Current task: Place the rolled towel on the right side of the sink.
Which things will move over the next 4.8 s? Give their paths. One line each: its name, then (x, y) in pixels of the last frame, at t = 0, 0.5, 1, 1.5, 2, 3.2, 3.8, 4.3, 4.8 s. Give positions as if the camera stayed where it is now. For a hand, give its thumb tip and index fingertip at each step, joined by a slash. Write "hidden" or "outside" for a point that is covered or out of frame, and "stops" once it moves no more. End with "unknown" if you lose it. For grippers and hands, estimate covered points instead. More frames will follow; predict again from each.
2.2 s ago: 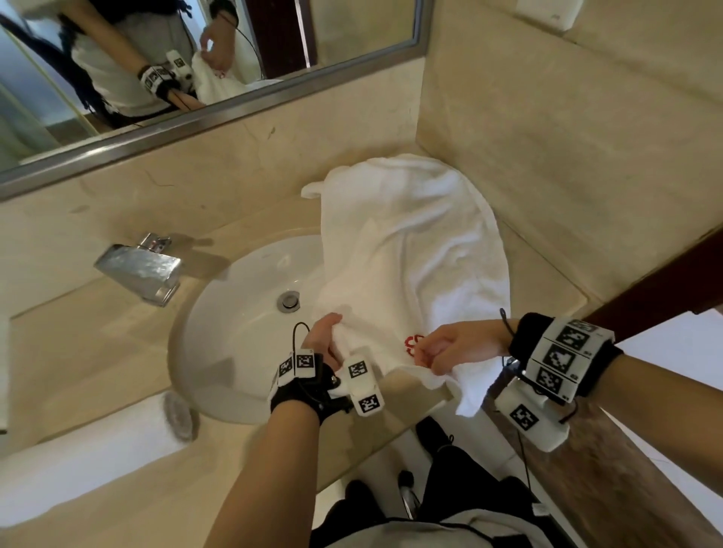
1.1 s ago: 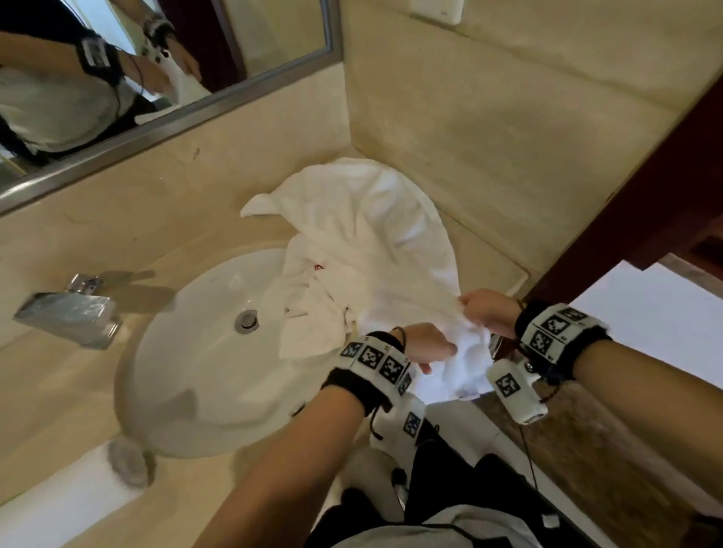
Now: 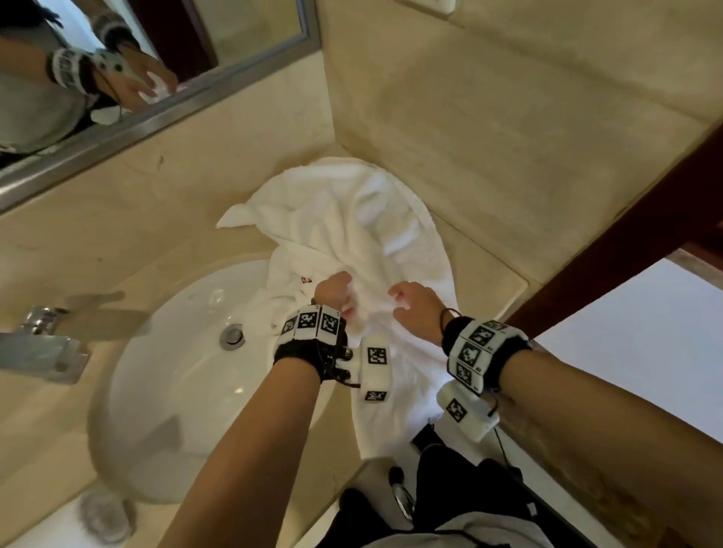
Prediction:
white towel with red flower emblem: (373, 277) (368, 260) (376, 280) (384, 276) (403, 278) (379, 303) (368, 272) (363, 247) (347, 241)
left hand: (352, 280)/(349, 284) (318, 251)/(319, 256) (296, 210)/(306, 227) (254, 194)/(269, 195) (370, 173)/(370, 175) (330, 272)/(301, 268) (290, 196)/(287, 191) (270, 155)/(277, 149) (266, 142)/(273, 137)
right hand: (396, 309)/(391, 293) (340, 286)/(357, 293) (347, 270)/(334, 273) (359, 268)/(361, 262) (449, 257)/(451, 256) (393, 257)/(413, 244) (362, 155)/(361, 156) (352, 160)/(350, 113) (313, 170)/(309, 177)

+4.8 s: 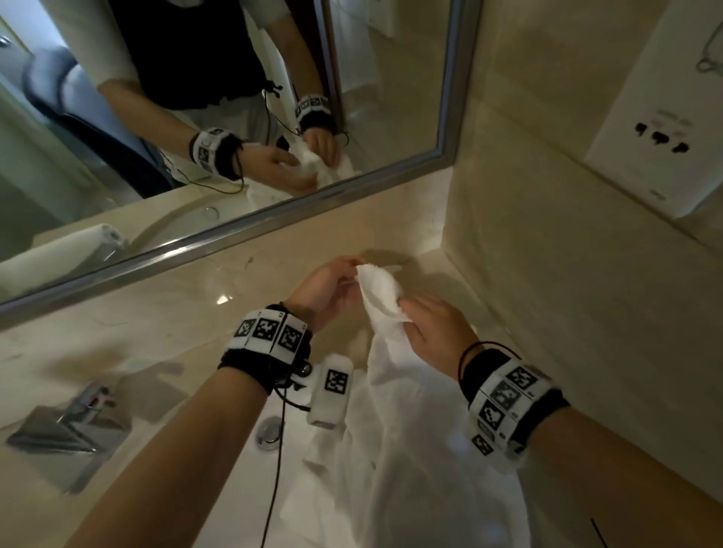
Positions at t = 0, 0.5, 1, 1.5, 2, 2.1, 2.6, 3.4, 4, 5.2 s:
white towel with red flower emblem: (424, 435) (426, 457) (434, 475) (422, 497) (421, 505) (413, 508) (407, 511) (432, 465) (433, 437) (437, 385)
left hand: (359, 274)/(368, 275) (335, 305)/(346, 309) (373, 321)/(386, 320) (410, 341)/(399, 344) (379, 345)/(387, 353) (376, 340)/(382, 345) (383, 350)/(403, 337) (356, 298)/(352, 295) (345, 263)/(346, 272) (366, 260)/(366, 258)
right hand: (405, 324)/(398, 323) (410, 379)/(362, 343) (432, 336)/(415, 337) (416, 317)/(416, 345) (407, 344)/(404, 368) (414, 333)/(431, 360) (401, 320)/(405, 337) (465, 238)/(451, 225) (500, 201)/(487, 198) (453, 255)/(450, 256)

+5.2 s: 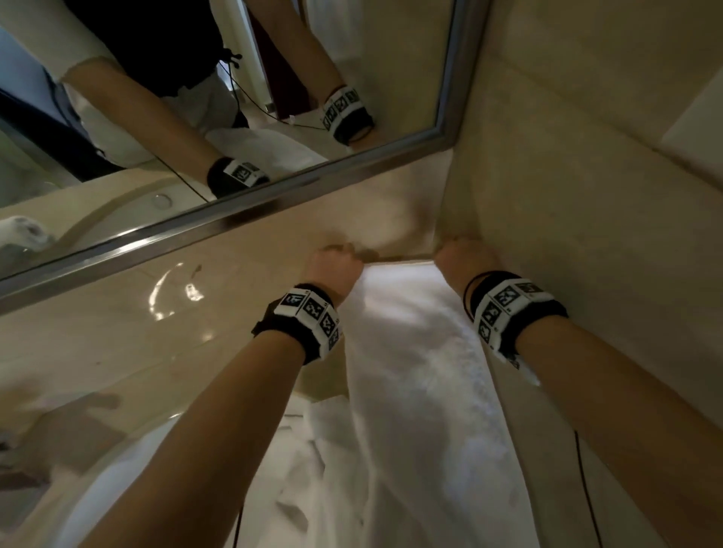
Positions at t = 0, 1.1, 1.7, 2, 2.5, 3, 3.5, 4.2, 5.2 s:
white towel with red flower emblem: (435, 412) (427, 388) (432, 401) (433, 418) (436, 420) (436, 424) (437, 432) (431, 444) (436, 464)
left hand: (348, 263)/(348, 260) (349, 278)/(350, 271) (352, 289)/(369, 275) (354, 304)/(361, 301) (352, 307)/(354, 286) (351, 285)/(360, 260) (356, 301)/(363, 275) (357, 313)/(358, 301) (356, 321)/(355, 299)
right hand: (452, 256)/(447, 256) (434, 266)/(421, 255) (431, 282)/(428, 275) (435, 289)/(437, 279) (430, 291)/(425, 275) (444, 280)/(441, 254) (437, 292)/(428, 280) (440, 301)/(433, 275) (442, 303)/(437, 291)

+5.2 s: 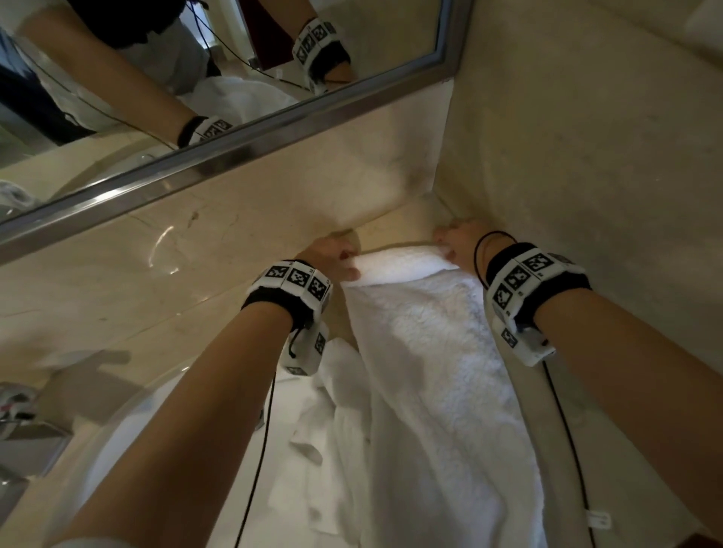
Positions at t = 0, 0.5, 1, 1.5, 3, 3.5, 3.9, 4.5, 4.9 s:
white towel with red flower emblem: (441, 401) (444, 413) (451, 426) (446, 431) (451, 451) (461, 433) (458, 425) (448, 412) (464, 439)
left hand: (358, 271)/(355, 250) (359, 295)/(357, 278) (363, 311)/(364, 287) (362, 323)/(347, 291) (374, 326)/(364, 302) (369, 241)/(354, 198) (360, 239)/(323, 191) (412, 373)/(378, 311) (449, 533)/(455, 466)
right hand: (443, 248)/(438, 238) (449, 281)/(443, 268) (428, 295)/(424, 263) (426, 292)/(409, 268) (429, 320)/(422, 286) (465, 227)/(461, 185) (498, 184)/(478, 122) unknown

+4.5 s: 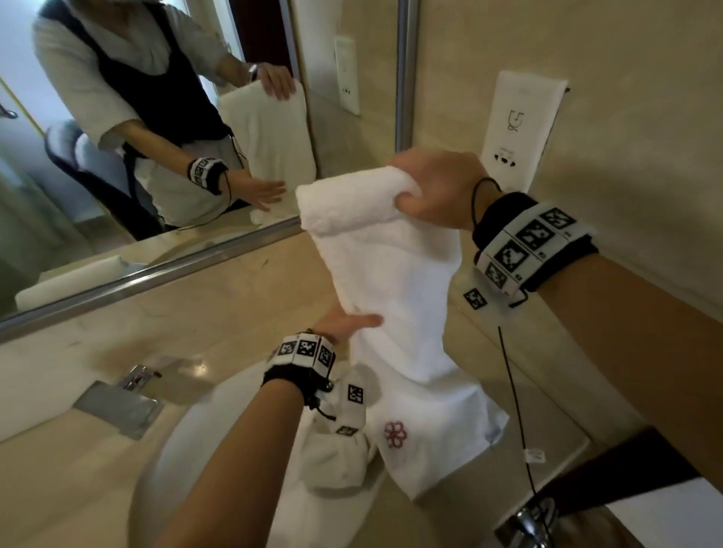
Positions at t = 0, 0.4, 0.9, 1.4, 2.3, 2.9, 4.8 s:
white towel with red flower emblem: (401, 316) (409, 330) (403, 409) (408, 407) (404, 404) (404, 418) (404, 416)
small crumpled white towel: (337, 446) (337, 446) (337, 446) (337, 446) (337, 446) hidden (246, 421)
left hand: (388, 316)/(371, 300) (412, 403)/(418, 387) (374, 439)/(376, 439) (371, 368)/(365, 368) (340, 394)/(345, 387) (346, 385)/(341, 383) (232, 410)/(218, 419)
right hand: (397, 196)/(389, 177) (395, 197)/(393, 180) (398, 270)/(398, 257) (406, 278)/(401, 266) (395, 291)/(396, 279) (418, 338)/(411, 338) (445, 396)/(456, 395)

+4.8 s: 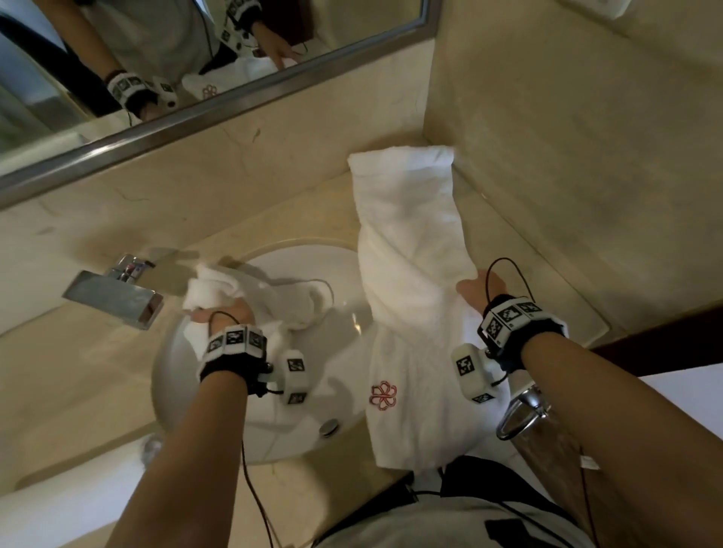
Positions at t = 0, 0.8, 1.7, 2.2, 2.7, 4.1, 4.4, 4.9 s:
white towel with red flower emblem: (418, 305) (420, 311) (419, 318) (414, 311) (412, 311) (417, 307) (417, 296) (414, 283)
small crumpled white towel: (254, 311) (257, 330) stops
left hand: (238, 299)/(225, 309) (361, 360)/(365, 367) (360, 392)/(366, 406) (383, 416)/(374, 423) (396, 420)/(367, 403) (365, 274)/(365, 275) (370, 260)/(362, 273) (361, 263)/(358, 265)
right hand: (463, 286)/(474, 285) (474, 318)/(493, 315) (491, 401)/(492, 401) (439, 342)/(449, 357) (443, 348)/(442, 348) (437, 265)/(438, 267) (439, 235)/(433, 225) (446, 222)/(452, 221)

